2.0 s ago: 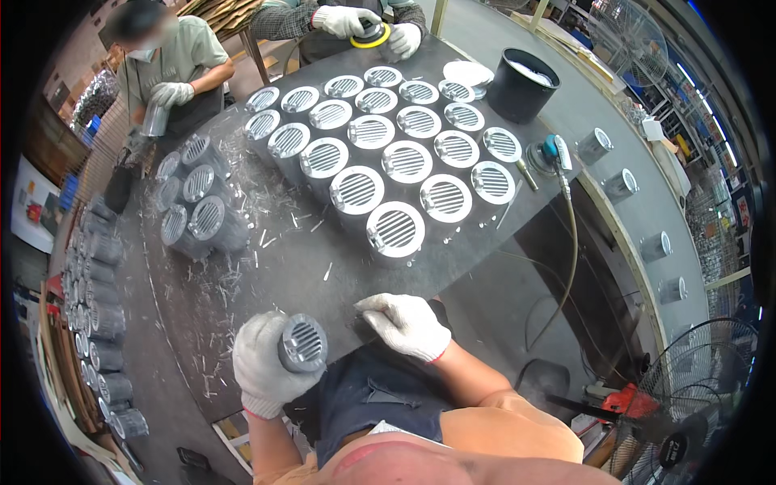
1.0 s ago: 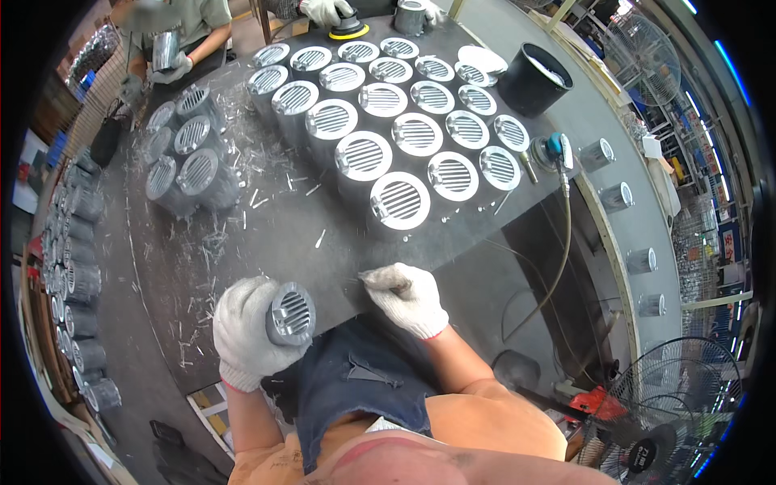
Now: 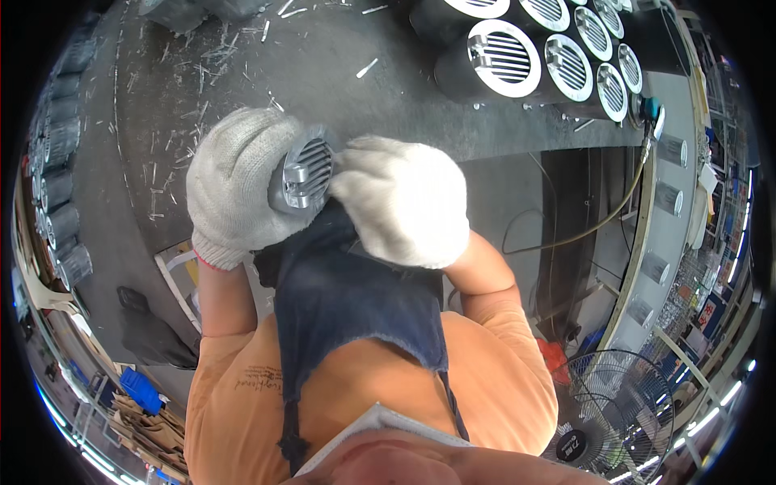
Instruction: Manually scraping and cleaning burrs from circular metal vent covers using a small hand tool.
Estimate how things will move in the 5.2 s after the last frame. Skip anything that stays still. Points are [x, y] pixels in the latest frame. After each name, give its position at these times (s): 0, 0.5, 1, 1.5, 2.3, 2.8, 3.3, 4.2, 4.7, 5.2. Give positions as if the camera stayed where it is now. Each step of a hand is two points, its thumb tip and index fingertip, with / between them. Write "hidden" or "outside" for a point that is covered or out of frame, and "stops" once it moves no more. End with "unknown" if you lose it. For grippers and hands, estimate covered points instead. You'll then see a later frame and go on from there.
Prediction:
round slotted metal vent cover: [302, 171] [295, 173] [295, 173] [296, 172] [302, 176] [312, 177] [307, 170] [282, 170] [283, 162] [315, 170]
thin red-handled scraping tool: [339, 164] [380, 148] [334, 147] [356, 155] [358, 155] [350, 153] [351, 162] [369, 172] [365, 155] [365, 165]
left hand: [317, 184]/[296, 123] [305, 182]/[288, 127] [309, 187]/[287, 124] [308, 180]/[297, 124] [312, 189]/[295, 126] [318, 184]/[310, 127] [313, 178]/[307, 121] [305, 193]/[270, 122] [302, 184]/[274, 116] [315, 178]/[312, 127]
right hand: [346, 186]/[341, 172] [389, 150]/[398, 137] [340, 170]/[346, 163] [374, 180]/[382, 174] [377, 165]/[392, 164] [369, 175]/[369, 172] [368, 181]/[375, 183] [380, 169]/[393, 158] [371, 165]/[388, 147] [348, 226]/[341, 209]

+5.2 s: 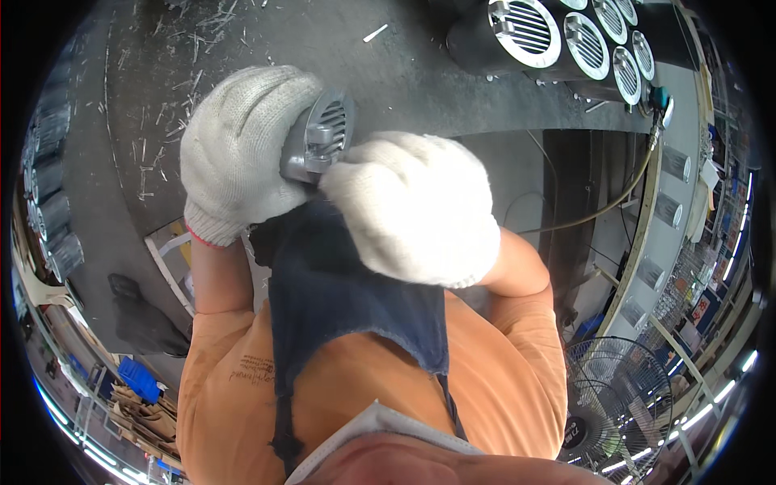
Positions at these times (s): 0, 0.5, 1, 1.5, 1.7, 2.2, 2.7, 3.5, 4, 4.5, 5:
round slotted metal vent cover: [319, 136] [291, 138] [301, 143] [283, 142] [282, 141] [288, 133] [281, 127] [112, 16] hidden hidden hidden
round slotted metal vent cover: [64, 253] [64, 253] [64, 253] [64, 253] [64, 253] [64, 253] [64, 253] [64, 253] [64, 253] [67, 249] [87, 182]
thin red-handled scraping tool: [377, 128] [376, 140] [328, 162] [323, 146] [321, 140] [342, 121] [371, 122] [417, 85] [424, 84] [411, 85] [348, 85]
left hand: [318, 146]/[317, 88] [306, 148]/[297, 86] [310, 151]/[298, 88] [302, 161]/[271, 85] [306, 158]/[275, 81] [307, 155]/[279, 75] [298, 147]/[257, 73] unknown
right hand: [356, 196]/[349, 176] [393, 154]/[415, 140] [356, 178]/[352, 166] [342, 166]/[338, 156] [342, 167]/[342, 154] [354, 147]/[355, 133] [372, 137]/[393, 123] [415, 85]/[425, 81] [426, 86]/[436, 85] [412, 93]/[419, 84] [349, 94]/[352, 74]

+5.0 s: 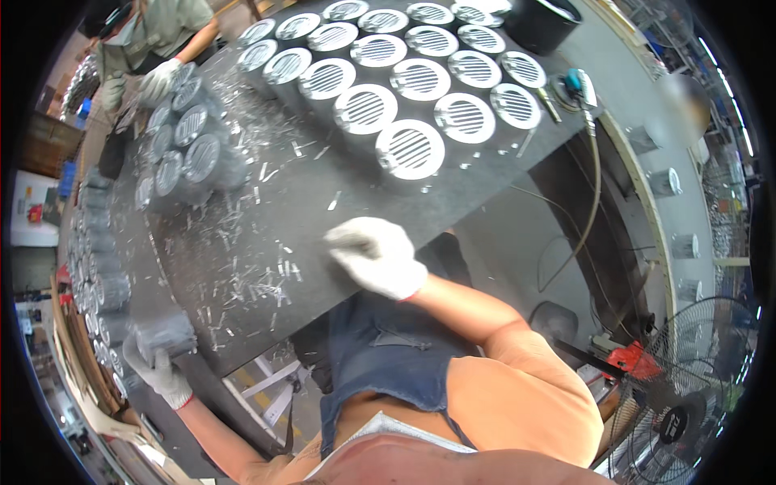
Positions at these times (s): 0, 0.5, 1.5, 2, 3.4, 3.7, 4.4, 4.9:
round slotted metal vent cover: [165, 336] [294, 248] [343, 283] [344, 287] [311, 290] [327, 305] [333, 301] [345, 303]
thin red-handled scraping tool: [332, 245] [322, 216] [388, 260] [371, 258] [319, 225] [385, 264] [369, 277] [358, 293]
left hand: [156, 348]/[127, 332] [305, 291]/[256, 216] [350, 292]/[324, 253] [346, 296]/[329, 253] [327, 306]/[293, 261] [328, 309]/[301, 275] [341, 304]/[313, 281] [346, 306]/[330, 284]
right hand: [335, 251]/[332, 236] [315, 220]/[312, 202] [402, 261]/[400, 254] [388, 259]/[384, 242] [325, 228]/[321, 206] [396, 265]/[390, 253] [387, 278]/[380, 268] [381, 290]/[368, 285]

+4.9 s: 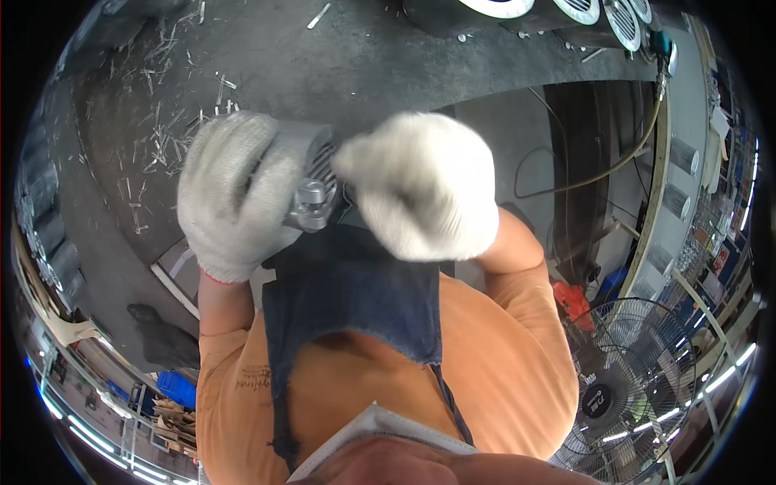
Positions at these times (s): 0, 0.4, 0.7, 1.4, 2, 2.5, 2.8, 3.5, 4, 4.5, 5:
round slotted metal vent cover: [308, 173] [290, 168] [269, 172] [82, 85] stops
round slotted metal vent cover: [64, 271] [64, 271] [64, 271] [64, 271] [68, 260] [73, 239] [154, 114] [244, 150] [241, 133] [264, 133] [263, 130]
thin red-handled scraping tool: [335, 166] [373, 165] [373, 166] [416, 78] [422, 67] [408, 56] [309, 34] [292, 69] [368, 63] [365, 70] [363, 72]
left hand: [308, 174]/[289, 141] [304, 167]/[263, 122] [293, 175]/[237, 130] [110, 88]/[66, 100] [61, 252]/[53, 270] [72, 235]/[59, 241] [165, 109]/[131, 87] [269, 154]/[218, 102] [267, 153]/[201, 94] [290, 151]/[219, 88] [291, 147]/[214, 86]
right hand: [374, 166]/[357, 157] [396, 160]/[394, 137] [407, 177]/[403, 156] [418, 73]/[426, 56] [420, 62]/[433, 41] [404, 59]/[413, 36] [323, 59]/[312, 32] [309, 81]/[291, 52] [375, 69]/[373, 52] [374, 74]/[370, 56] [371, 74]/[369, 58]

